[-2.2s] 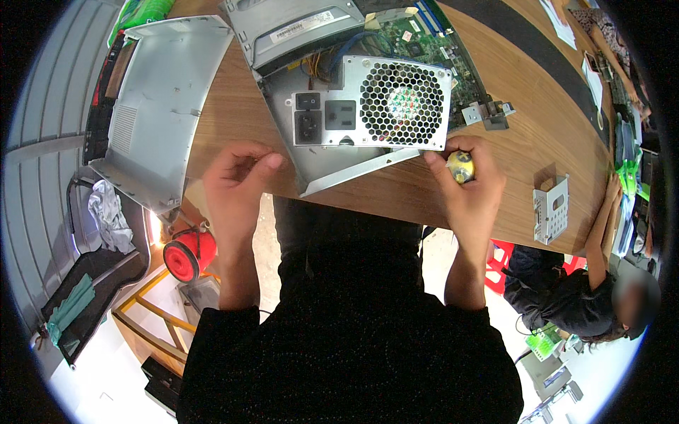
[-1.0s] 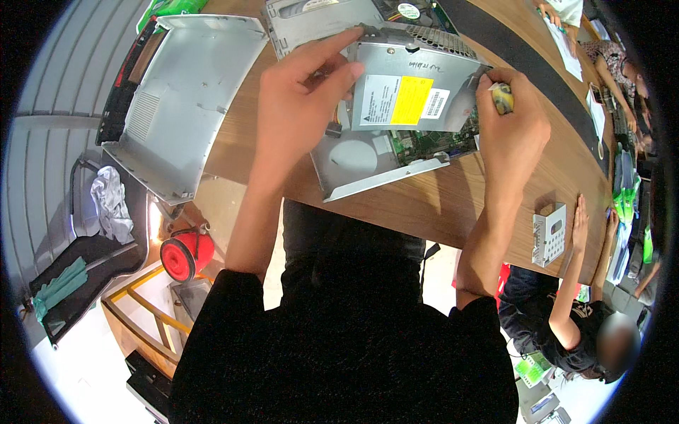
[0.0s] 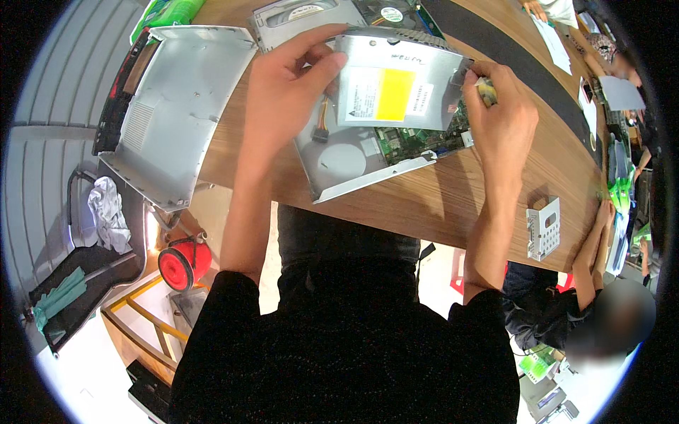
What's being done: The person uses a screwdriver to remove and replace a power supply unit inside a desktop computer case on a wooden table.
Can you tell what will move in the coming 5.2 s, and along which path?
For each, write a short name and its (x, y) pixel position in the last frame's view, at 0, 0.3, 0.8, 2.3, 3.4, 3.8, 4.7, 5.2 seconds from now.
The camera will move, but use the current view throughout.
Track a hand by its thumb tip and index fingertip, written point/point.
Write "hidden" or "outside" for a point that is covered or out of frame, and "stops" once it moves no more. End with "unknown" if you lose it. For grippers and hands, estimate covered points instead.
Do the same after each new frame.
grey metal power supply unit: (401, 83) (410, 90) (406, 91) (410, 101) (409, 125) (400, 108) (358, 115) (352, 120)
yellow-handled screwdriver: (485, 95) (490, 96) (498, 99) (501, 124) (474, 194) (466, 202) (508, 216) (511, 218)
left hand: (342, 60)/(344, 30) (361, 70)/(364, 42) (347, 90)/(348, 68) (241, 118)/(237, 108) (363, 180)/(343, 96) (363, 147)/(346, 94) (313, 155)/(299, 107) (300, 155)/(293, 112)
right hand: (469, 73)/(477, 68) (471, 80)/(477, 79) (477, 80)/(482, 84) (479, 102)/(485, 101) (464, 180)/(477, 170) (462, 197)/(476, 189) (475, 174)/(486, 163) (406, 114)/(413, 93)

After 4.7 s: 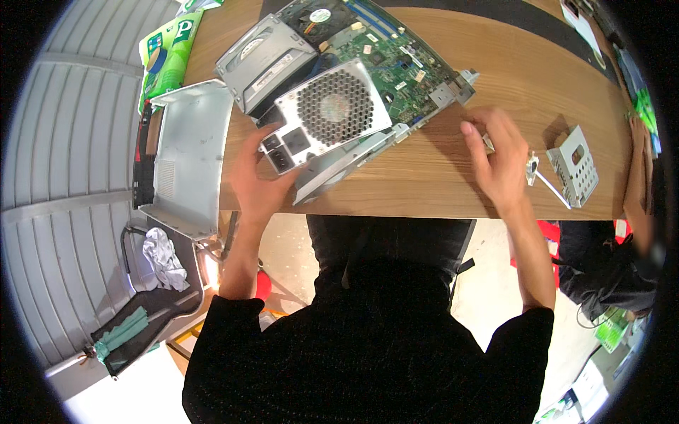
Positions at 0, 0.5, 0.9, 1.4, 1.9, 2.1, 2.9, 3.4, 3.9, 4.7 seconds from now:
grey metal power supply unit: (327, 114) (315, 121) (315, 115) (369, 41) (369, 55) (344, 42) (302, 96) (282, 116) (291, 119) (310, 96)
left hand: (300, 163)/(271, 126) (293, 167)/(268, 132) (294, 161)/(271, 121) (339, 52)/(313, 23) (343, 42)/(319, 17) (300, 27)/(288, 23) (275, 145)/(259, 118) (280, 172)/(265, 146) (275, 170)/(272, 154) (319, 119)/(252, 57)
right hand: (457, 129)/(467, 113) (342, 96)/(360, 75) (348, 84)/(360, 73) outside (431, 23)/(427, 19) (412, 58)/(415, 15) (324, 59)/(319, 35) (272, 56)/(274, 41) (280, 64)/(282, 55) (327, 39)/(330, 38)

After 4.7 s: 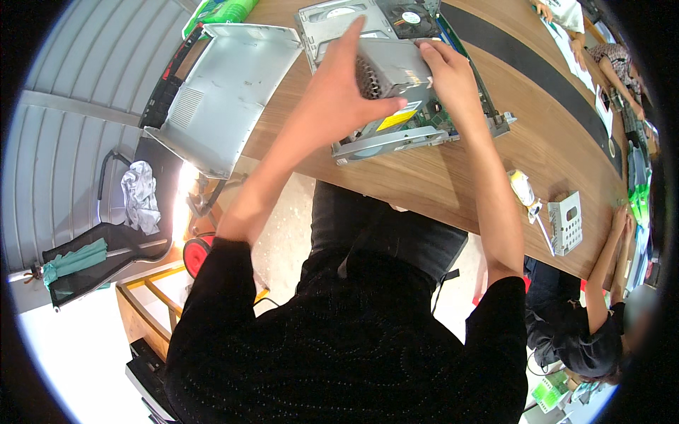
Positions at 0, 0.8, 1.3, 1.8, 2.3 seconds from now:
grey metal power supply unit: (390, 83) (375, 42) (367, 93) (371, 97) (382, 114)
left hand: (398, 104)/(364, 25) (329, 8)/(337, 16) (314, 103)/(323, 114) (324, 91)/(324, 85) (333, 104)/(329, 97)
right hand: (423, 44)/(419, 44) (420, 43)/(406, 54) (399, 74)/(402, 49) (404, 82)/(405, 63) (412, 95)/(415, 72)

